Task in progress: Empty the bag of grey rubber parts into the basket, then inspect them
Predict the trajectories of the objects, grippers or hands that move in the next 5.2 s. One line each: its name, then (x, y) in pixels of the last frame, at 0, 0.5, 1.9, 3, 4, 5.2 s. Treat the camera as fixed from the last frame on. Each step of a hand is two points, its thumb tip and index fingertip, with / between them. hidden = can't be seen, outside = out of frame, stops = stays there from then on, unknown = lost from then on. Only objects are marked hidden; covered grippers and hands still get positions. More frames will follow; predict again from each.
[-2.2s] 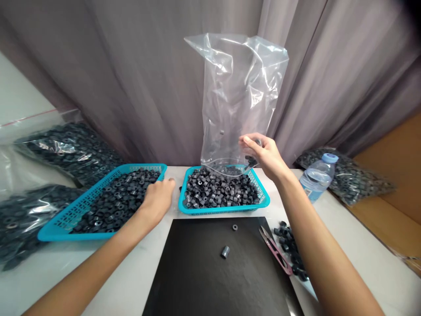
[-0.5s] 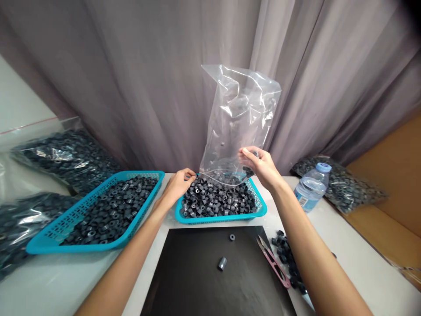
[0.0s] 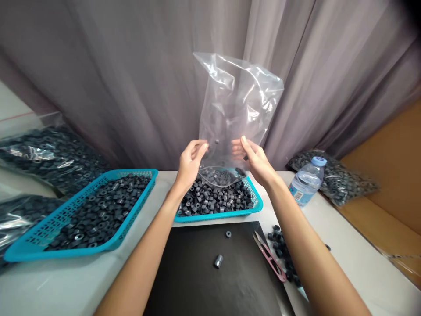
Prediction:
clear plastic zip bag: (236, 116) (230, 116) (226, 115) (223, 116) (220, 114) (220, 107)
right hand: (242, 136)/(231, 143) (238, 137)/(229, 146) (249, 156)/(254, 161) (248, 168)/(252, 169) (244, 168)/(251, 169) (242, 171)/(243, 169)

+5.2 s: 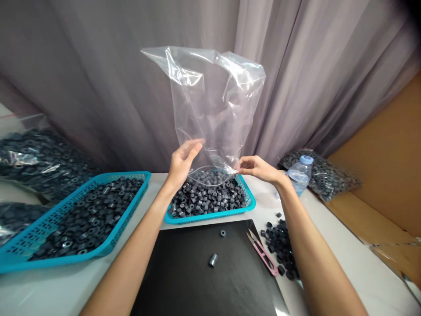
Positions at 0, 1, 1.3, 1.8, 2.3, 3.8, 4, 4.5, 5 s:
clear plastic zip bag: (212, 111) (227, 113) (215, 104) (180, 89) (98, 76) (108, 90) (113, 93) (116, 99) (114, 102)
left hand: (202, 144)/(205, 141) (212, 147)/(216, 147) (206, 143)/(212, 143) (186, 134)/(197, 135) (126, 113)/(150, 119) (133, 124)/(152, 128) (136, 124)/(154, 128) (134, 125)/(154, 129) (132, 125)/(153, 129)
right hand: (235, 172)/(236, 170) (239, 174)/(238, 172) (241, 174)/(240, 173) (228, 169)/(228, 166) (195, 161)/(195, 167) (222, 172)/(221, 177) (225, 172)/(223, 175) (220, 166)/(218, 168) (206, 170)/(204, 171)

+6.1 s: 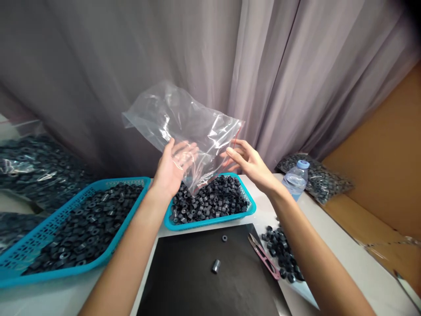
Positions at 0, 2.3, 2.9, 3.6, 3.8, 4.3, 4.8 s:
clear plastic zip bag: (187, 132) (281, 179) (284, 191) stops
small grey rubber ring: (224, 239) (228, 239) (223, 243) (219, 243) (219, 246) (218, 249) (216, 254)
grey rubber cylinder part: (216, 266) hidden (219, 259) (209, 245) (213, 248) (221, 252) (233, 242)
left hand: (175, 137)/(188, 142) (230, 241)/(228, 243) (224, 240)/(227, 249) (211, 228)/(227, 240) (215, 235)/(230, 241) (226, 260)/(235, 233) (222, 257)/(235, 239)
right hand: (229, 149)/(227, 140) (295, 151)/(333, 109) (238, 251)/(230, 245) (224, 247)/(217, 242) (225, 247)/(220, 243) (226, 249)/(224, 253) (239, 244)/(239, 248)

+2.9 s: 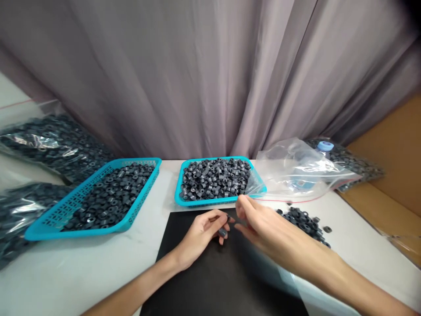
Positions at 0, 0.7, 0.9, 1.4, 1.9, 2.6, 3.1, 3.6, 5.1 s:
clear plastic zip bag: (299, 171) (299, 171) (299, 171) (299, 171) (299, 171) (299, 171) (299, 171) (289, 166) (276, 139)
small grey rubber ring: (228, 219) (223, 219) (224, 221) (222, 225) (221, 228) (220, 225) (219, 223) hidden hidden
grey rubber cylinder part: (223, 233) (214, 221) (217, 224) (225, 227) (237, 219) (230, 224) (225, 228) hidden hidden
left hand: (229, 217)/(232, 225) (217, 205)/(232, 217) (220, 212)/(235, 218) (230, 234)/(240, 211) (227, 231)/(240, 217) (226, 217)/(236, 219) (219, 208)/(234, 223) (290, 160)/(295, 159) (192, 181)/(184, 165)
right hand: (242, 228)/(235, 221) (229, 222)/(222, 218) (230, 222)/(225, 219) (231, 226)/(229, 228) (244, 221)/(243, 225) (231, 229)/(227, 223) (284, 191)/(274, 167) (300, 157)/(299, 161) (298, 133)/(300, 138)

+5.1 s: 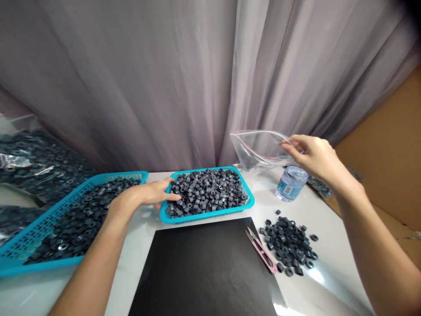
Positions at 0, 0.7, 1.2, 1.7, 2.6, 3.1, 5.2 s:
clear plastic zip bag: (263, 151) (283, 145) (270, 145) stops
left hand: (181, 197)/(174, 179) (177, 196)/(177, 177) (179, 195)/(176, 177) (174, 203)/(177, 184) (190, 184)/(189, 173) (204, 188)/(205, 190) (192, 182)/(184, 193)
right hand: (282, 146)/(285, 150) (315, 125)/(318, 125) (305, 99)/(306, 102) (223, 163)/(226, 161) (201, 197)/(201, 190) (212, 180)/(213, 181) (209, 188)/(200, 186)

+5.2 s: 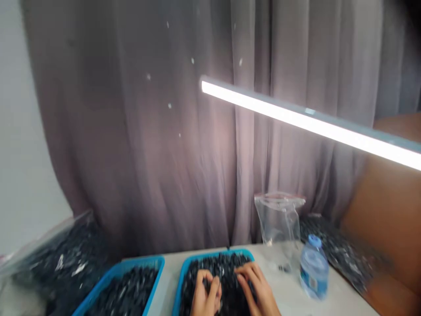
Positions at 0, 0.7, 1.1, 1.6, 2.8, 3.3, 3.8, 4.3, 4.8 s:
handful of grey rubber parts: (208, 285) outside outside outside outside outside outside outside outside
left hand: (230, 280)/(221, 292) outside outside outside outside outside outside outside outside
right hand: (245, 287)/(235, 283) outside outside outside outside outside outside outside outside

